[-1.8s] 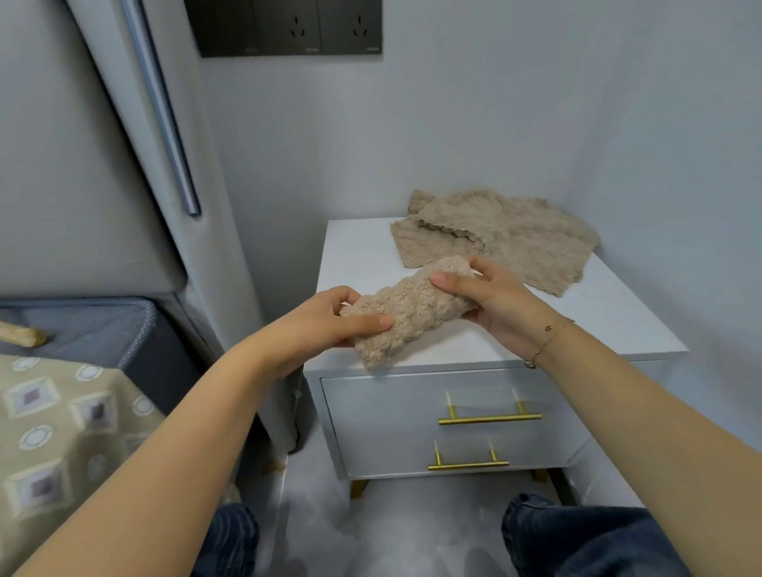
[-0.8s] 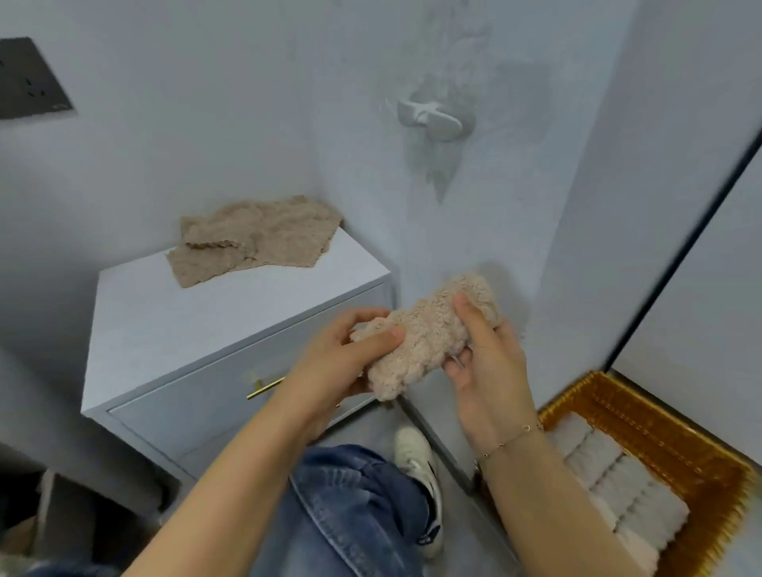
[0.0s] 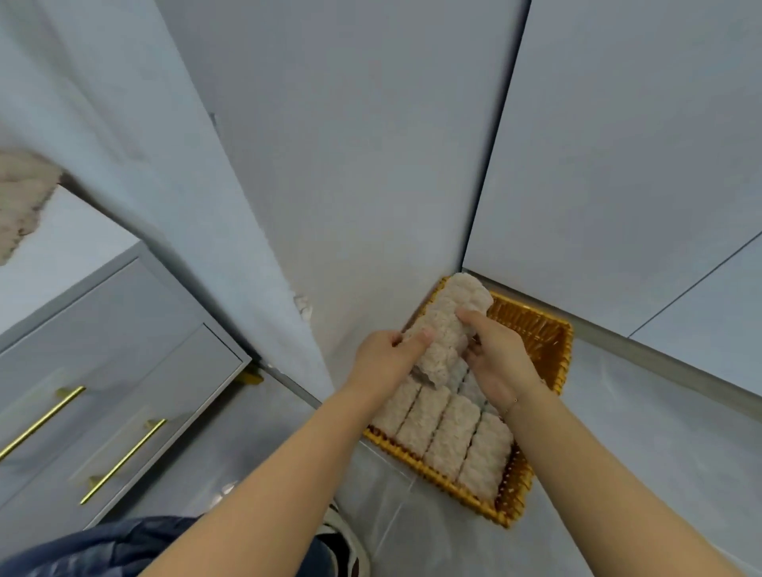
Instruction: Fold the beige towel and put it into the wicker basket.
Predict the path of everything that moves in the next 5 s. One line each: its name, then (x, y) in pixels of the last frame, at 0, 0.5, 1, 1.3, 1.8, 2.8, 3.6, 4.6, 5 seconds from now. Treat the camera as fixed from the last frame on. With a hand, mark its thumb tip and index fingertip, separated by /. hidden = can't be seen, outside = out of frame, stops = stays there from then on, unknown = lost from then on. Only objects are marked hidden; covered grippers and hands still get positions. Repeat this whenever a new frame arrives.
rolled beige towel: (449, 327) (429, 335) (431, 342) (432, 338) (428, 340) hidden hidden hidden hidden
beige textured towel: (18, 196) (18, 196) (18, 196) (18, 196) (18, 196) (18, 196) (0, 196) outside outside
left hand: (440, 324)/(416, 362) (398, 406)/(394, 369) (397, 416)/(396, 375) (401, 422)/(398, 381) (399, 395)/(405, 383) outside outside outside outside
right hand: (456, 312)/(451, 309) (433, 325)/(437, 324) (429, 341)/(451, 343) (420, 344)/(447, 337) (426, 352)/(429, 337) outside outside outside outside

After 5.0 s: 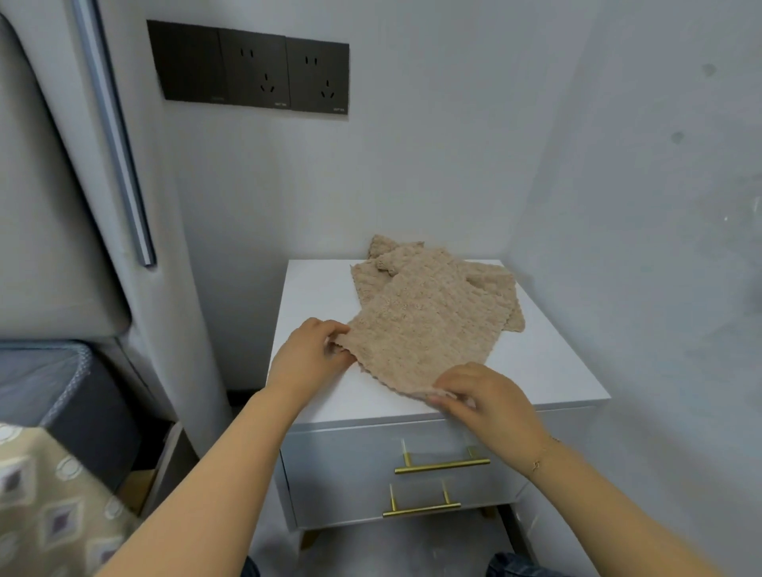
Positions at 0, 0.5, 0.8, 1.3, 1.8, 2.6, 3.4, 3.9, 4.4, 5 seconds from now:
beige textured towel: (426, 321) (432, 272) (439, 246) (421, 172) (382, 339) (389, 387) (383, 367) (364, 365) (333, 386) (320, 370)
left hand: (359, 350)/(350, 332) (347, 261)/(352, 261) (342, 225)/(349, 223) (330, 151)/(345, 153) (340, 437)/(328, 359) (311, 358)/(298, 376) (307, 320)/(293, 338) (312, 324)/(317, 313) (259, 397)/(250, 400) (283, 441)/(275, 468)
right hand: (426, 397)/(431, 401) (492, 249)/(478, 258) (484, 198)/(481, 232) (532, 165)/(506, 173) (462, 375)/(455, 392) (484, 361)/(480, 385) (461, 327)/(476, 355) (431, 345)/(435, 349) (361, 370)/(370, 353) (333, 340)/(308, 320)

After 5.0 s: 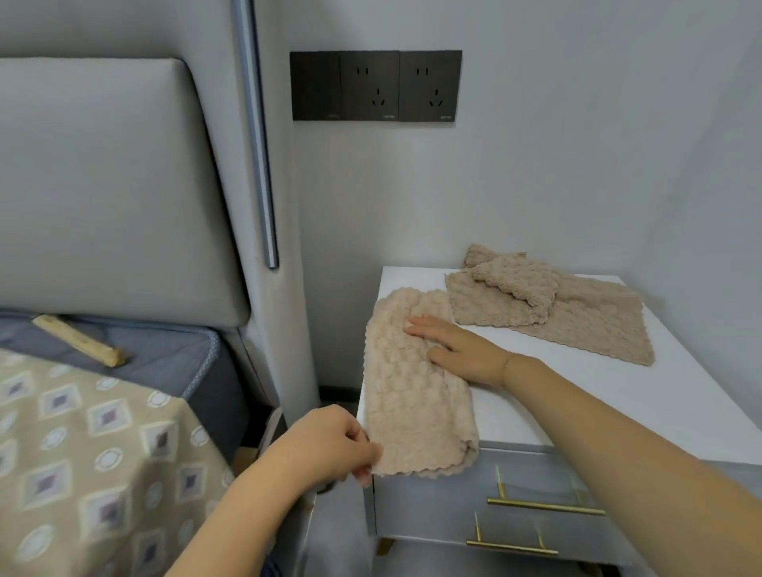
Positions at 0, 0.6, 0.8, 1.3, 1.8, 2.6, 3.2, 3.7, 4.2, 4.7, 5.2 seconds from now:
beige textured towel: (417, 381) (425, 383) (425, 383) (419, 376) (421, 374) (421, 376) (421, 367) (419, 363) (420, 364) (425, 383) (422, 372)
left hand: (378, 447)/(370, 473) (384, 355)/(371, 345) (400, 341)/(384, 333) (397, 318)/(390, 295) (408, 358)/(408, 331) (385, 446)/(406, 415) (395, 400)/(348, 422) (394, 391)/(378, 365) (390, 415)/(389, 384) (393, 444)/(390, 421) (395, 395)/(353, 429)
right hand: (428, 351)/(404, 327) (446, 423)/(435, 369) (442, 418)/(433, 366) (436, 400)/(427, 357) (439, 402)/(432, 360) (470, 443)/(450, 426) (459, 399)/(498, 427) (454, 389)/(453, 374) (454, 438)/(451, 387) (464, 443)/(467, 421) (455, 392)/(512, 418)

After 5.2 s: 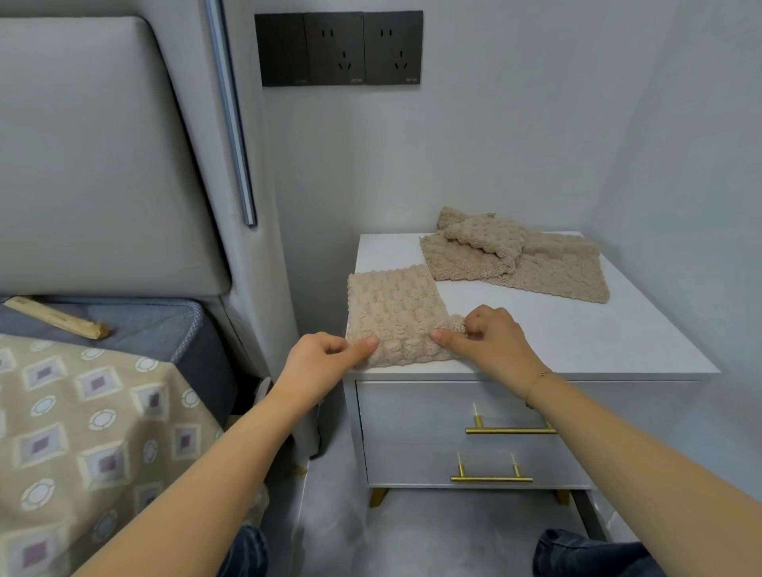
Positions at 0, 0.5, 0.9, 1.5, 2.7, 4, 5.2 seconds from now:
beige textured towel: (400, 316) (399, 315) (399, 314) (406, 332) (398, 324) (402, 323) outside
left hand: (375, 339)/(339, 375) (376, 331)/(355, 312) (380, 340)/(381, 326) (376, 374)/(381, 349) (373, 326)/(363, 305) (376, 313)/(359, 330) (701, 472)/(686, 440)
right hand: (431, 333)/(483, 350) (428, 328)/(444, 300) (430, 334)/(426, 321) (441, 375)/(438, 343) (426, 317)/(427, 315) (425, 305)/(465, 326) outside

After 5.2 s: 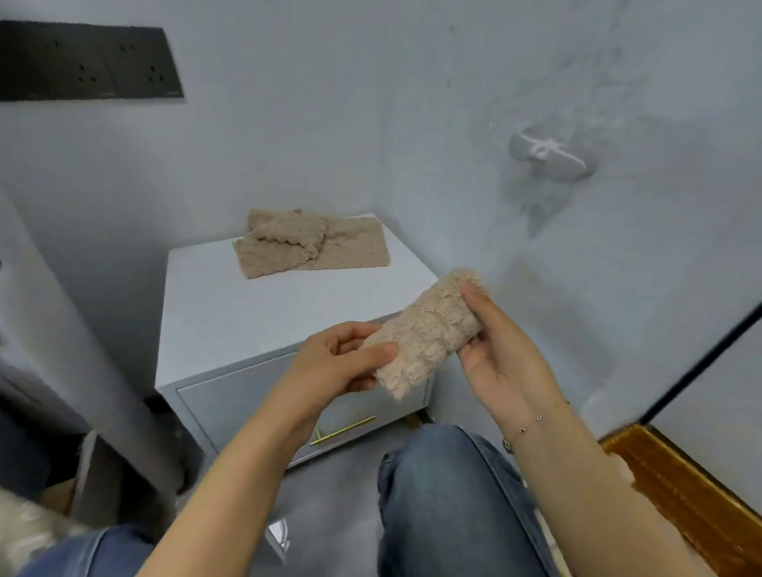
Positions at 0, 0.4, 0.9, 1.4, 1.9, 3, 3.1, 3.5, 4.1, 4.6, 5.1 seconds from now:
beige textured towel: (425, 333) (593, 422) (734, 482) (651, 520) (623, 512) (672, 515) (672, 515) hidden hidden hidden hidden
beige scalloped towel: (282, 242) (282, 242) (282, 242) (282, 242) (282, 242) (282, 242) (282, 242) (282, 242) (282, 242) (277, 244) (238, 310)
left hand: (393, 354)/(391, 339) (563, 439)/(554, 426) (687, 462)/(660, 444) (593, 509)/(600, 474) (583, 510)/(586, 472) (639, 471)/(650, 464) (648, 449)/(664, 440) (482, 335)/(502, 323) (279, 286)/(282, 270) (243, 256)/(252, 256) (178, 306)/(184, 301)
right hand: (463, 289)/(450, 283) (640, 382)/(615, 369) (761, 465)/(742, 461) (667, 498)/(671, 510) (637, 492)/(658, 514) (685, 494)/(679, 479) (684, 475)/(677, 456) (535, 349)/(526, 334) (334, 271)/(331, 261) (324, 277)/(334, 261) (306, 273)/(303, 262)

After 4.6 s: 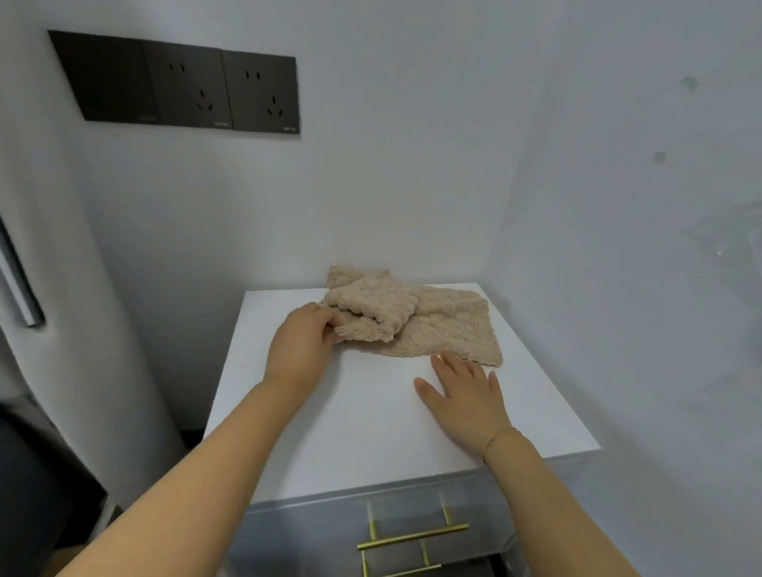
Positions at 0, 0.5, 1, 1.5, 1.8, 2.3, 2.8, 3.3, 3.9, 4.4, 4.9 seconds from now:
beige scalloped towel: (367, 309) (309, 394) (304, 398) (345, 408) (335, 430) (343, 417) (385, 291) (355, 409) (348, 403) (348, 395) (318, 400)
left hand: (329, 329)/(339, 332) (240, 400)/(249, 396) (245, 393)/(244, 391) (258, 476)/(260, 480) (241, 509)/(238, 513) (192, 432)/(209, 439) (250, 239)/(265, 234) (286, 523)/(317, 472) (377, 503)/(380, 502) (327, 487)/(324, 508) (213, 487)/(204, 522)
right hand: (421, 376)/(433, 351) (404, 377)/(400, 356) (325, 370)/(327, 378) (451, 412)/(453, 378) (407, 477)/(383, 403) (439, 472)/(417, 468) (495, 287)/(479, 281) (462, 409)/(452, 401) (439, 365)/(451, 377) (453, 355)/(453, 341) (410, 335)/(407, 325)

